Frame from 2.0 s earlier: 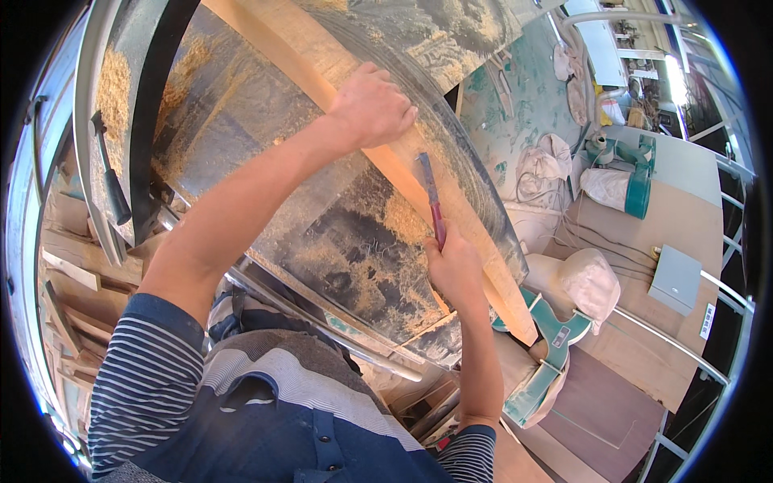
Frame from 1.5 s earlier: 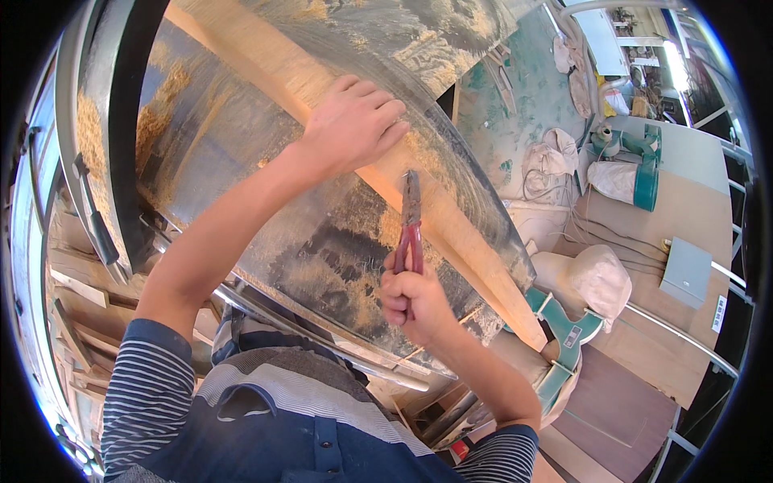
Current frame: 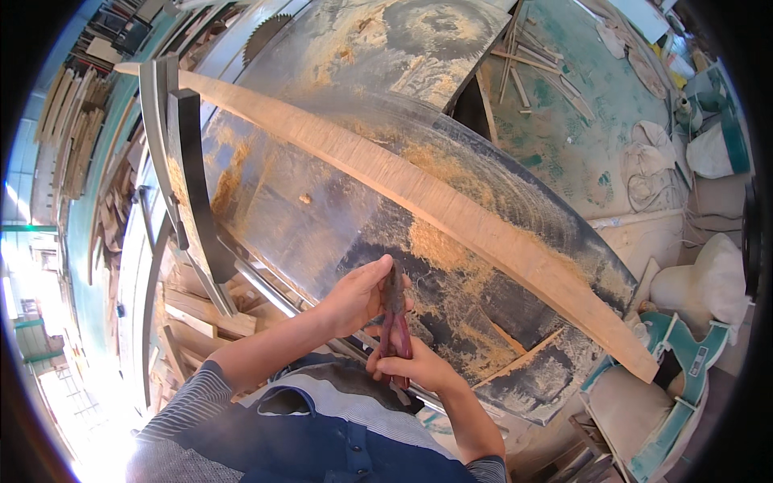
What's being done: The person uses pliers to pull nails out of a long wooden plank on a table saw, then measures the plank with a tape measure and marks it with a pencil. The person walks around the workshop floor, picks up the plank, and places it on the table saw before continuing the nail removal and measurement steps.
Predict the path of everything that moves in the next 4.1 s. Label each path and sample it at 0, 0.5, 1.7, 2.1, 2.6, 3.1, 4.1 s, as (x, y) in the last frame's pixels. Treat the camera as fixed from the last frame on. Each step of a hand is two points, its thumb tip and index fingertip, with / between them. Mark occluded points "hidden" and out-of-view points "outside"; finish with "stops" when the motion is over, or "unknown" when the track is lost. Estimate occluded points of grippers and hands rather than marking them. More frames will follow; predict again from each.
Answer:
red-handled pliers: (395, 316) (470, 246) (472, 219) (471, 220) (465, 226) (445, 234) (413, 254)
left hand: (382, 255)/(401, 277) (385, 255)/(393, 249) (428, 249)/(444, 261) (436, 217)/(473, 214) (463, 218)/(463, 230) (450, 228)/(453, 237) (412, 293)/(389, 286)
right hand: (381, 364)/(371, 335) (477, 292)/(488, 248) (454, 241)/(466, 225) (452, 258)/(464, 245) (437, 262)/(438, 241) (424, 279)/(423, 253) (404, 283)/(386, 288)

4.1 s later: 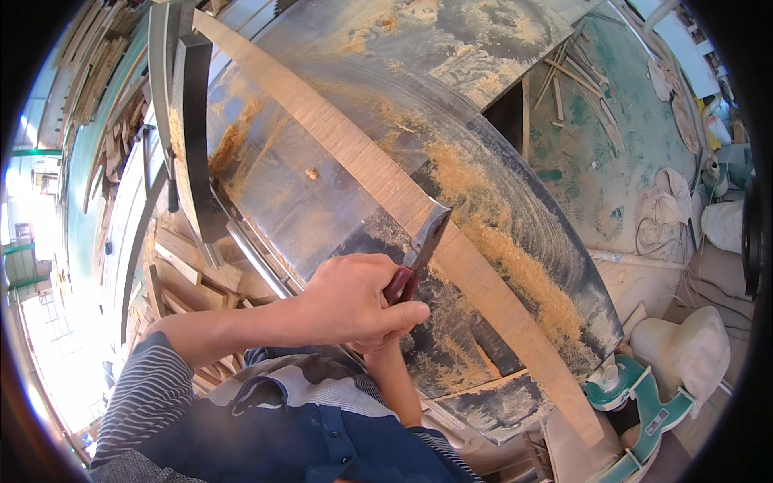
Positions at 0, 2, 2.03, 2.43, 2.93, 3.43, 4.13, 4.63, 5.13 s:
red-handled pliers: (414, 260) (470, 346) stops
small dark nails: hidden (401, 273) (399, 275) (357, 301) (328, 299) hidden hidden hidden hidden
left hand: (406, 310)/(384, 294) (357, 277)/(367, 284) (359, 278)/(368, 284) (364, 281)/(366, 290) (340, 281)/(340, 288) (340, 272)/(353, 284) (385, 275)/(368, 274) (385, 264)/(373, 261) (378, 274)/(367, 270)
right hand: (399, 294)/(380, 295) (401, 277)/(408, 271) (394, 281)/(402, 275) (416, 297)/(425, 292) (417, 272)/(421, 269) (370, 282)/(378, 281) (439, 345)/(443, 339) (468, 378)/(472, 374) (469, 361)/(473, 357)

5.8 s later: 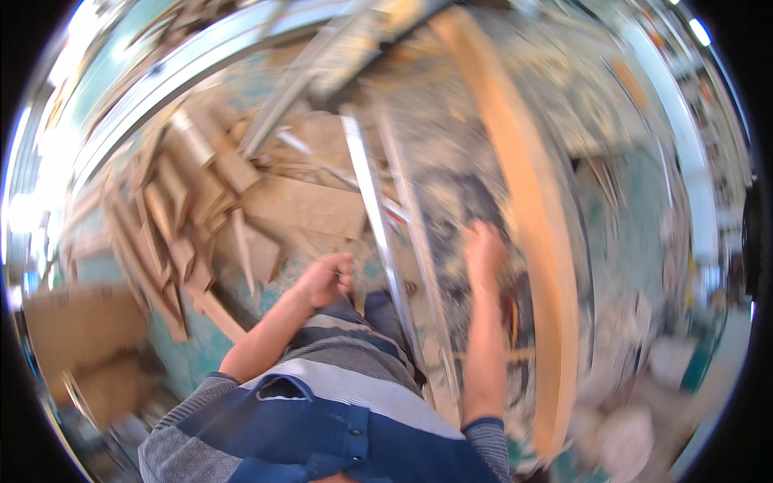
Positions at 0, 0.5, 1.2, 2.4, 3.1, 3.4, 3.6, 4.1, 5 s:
red-handled pliers: (508, 309) (508, 309) hidden hidden (191, 280) (171, 292) (189, 299) (148, 273) (101, 236)
small dark nails: hidden hidden (297, 302) (228, 409) (162, 407) (150, 393) (138, 392) (122, 360) (72, 296)
left hand: (349, 252)/(347, 260) (366, 257)/(376, 266) (293, 288)/(292, 291) (217, 400)/(218, 402) (158, 404)/(154, 400) (145, 389)/(144, 388) (132, 388)/(133, 387) (118, 353)/(119, 353) (71, 293)/(71, 292)
right hand: (472, 232)/(474, 228) (419, 263)/(421, 262) (495, 300)/(512, 286) (341, 306)/(344, 307) (206, 282)/(209, 282) (180, 293)/(185, 288) (195, 301)/(203, 297) (185, 327)/(193, 326) (105, 243)/(105, 242)

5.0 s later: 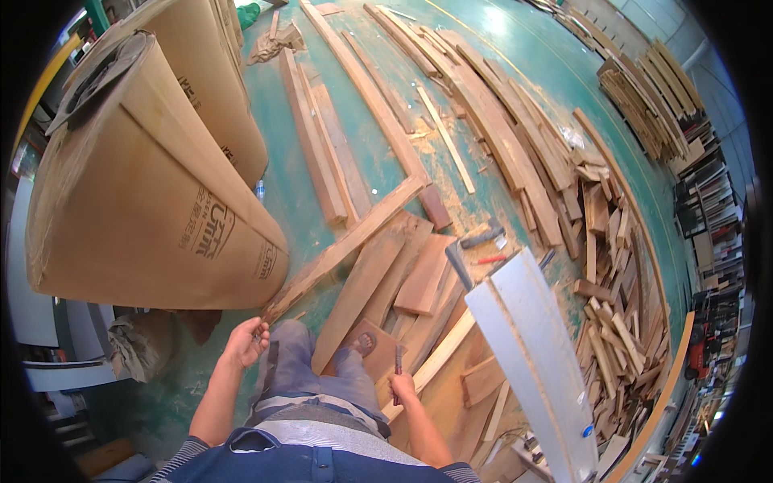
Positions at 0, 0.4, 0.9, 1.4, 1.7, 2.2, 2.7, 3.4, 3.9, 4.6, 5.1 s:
red-handled pliers: (397, 365) (403, 302) (418, 234) (429, 181) (433, 157) hidden hidden (411, 159) (412, 163) (414, 170) (426, 178)
small dark nails: (257, 334) (262, 248) (281, 147) (305, 132) hidden hidden hidden hidden hidden hidden hidden
left hand: (256, 315)/(262, 321) (263, 234)/(263, 240) (281, 138)/(282, 139) (306, 127)/(307, 127) (348, 102)/(349, 103) (447, 74)/(445, 84) (356, 93)/(364, 97) (386, 83)/(382, 82) (386, 83)/(382, 83) (426, 96)/(422, 95) (488, 102)/(485, 100)
right hand: (388, 377)/(391, 379) (396, 318)/(399, 321) (370, 277)/(372, 287) (379, 219)/(378, 229) (423, 160)/(422, 163) (389, 189)/(387, 195) (353, 151)/(350, 157) (399, 153)/(395, 160) (359, 171)/(352, 173) (406, 160)/(400, 165) (440, 145)/(432, 153)

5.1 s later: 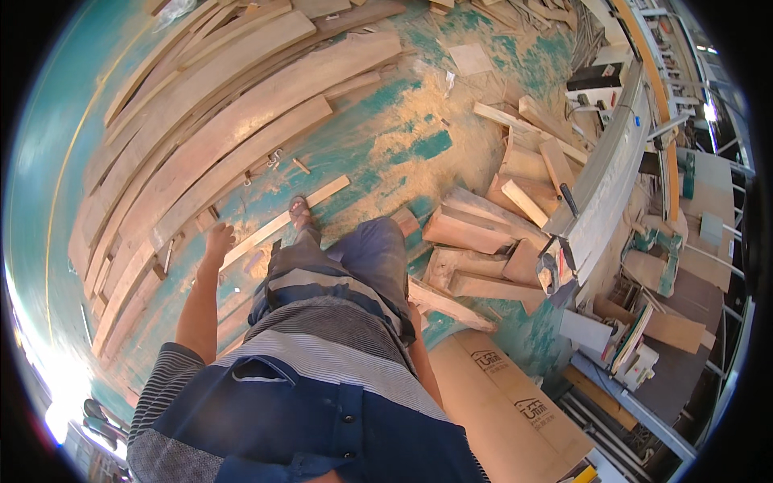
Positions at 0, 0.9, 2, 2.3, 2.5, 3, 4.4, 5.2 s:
red-handled pliers: (431, 297) (454, 267) (431, 270) (438, 270) (465, 244) (457, 235) hidden (524, 166)
left hand: (233, 228)/(232, 233) (343, 168)/(339, 174) (374, 141)/(364, 144) (385, 142)/(375, 146) (373, 128)/(362, 134) (374, 129)/(368, 136) (410, 68)/(401, 67) (407, 74)/(404, 74)
right hand: (397, 305)/(401, 304) (437, 279)/(437, 289) (405, 283)/(404, 292) (419, 283)/(420, 291) (442, 256)/(441, 262) (438, 250)/(438, 253) (450, 207)/(445, 217) (505, 172)/(502, 175)

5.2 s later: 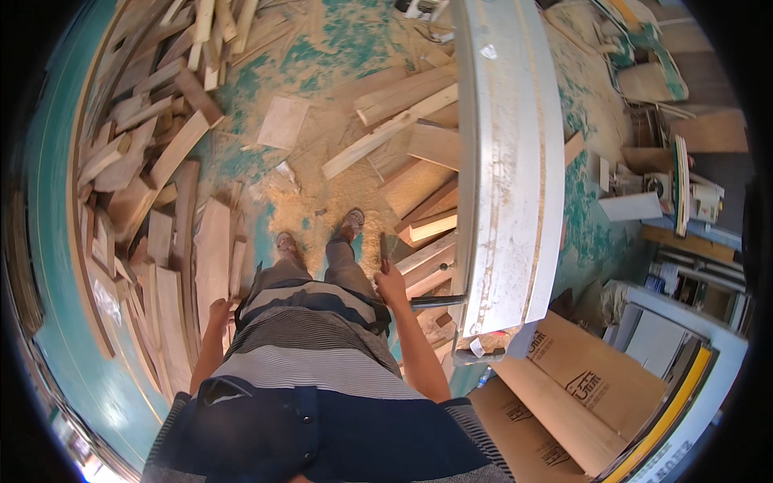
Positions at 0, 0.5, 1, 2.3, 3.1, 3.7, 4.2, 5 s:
red-handled pliers: (384, 256) (363, 196) (513, 229) (514, 236) stops
blue tape measure: outside outside outside outside outside (484, 4) (482, 13) outside
left hand: (231, 300)/(230, 304) (289, 205)/(289, 206) (236, 216)/(231, 220) (234, 254)/(234, 256) (238, 33)/(239, 37) outside outside outside
right hand: (376, 273)/(380, 269) (353, 219)/(362, 213) (490, 240)/(508, 242) (371, 128)/(374, 121) (350, 99)/(354, 98) (485, 13)/(503, 22) (470, 13)/(486, 22) outside

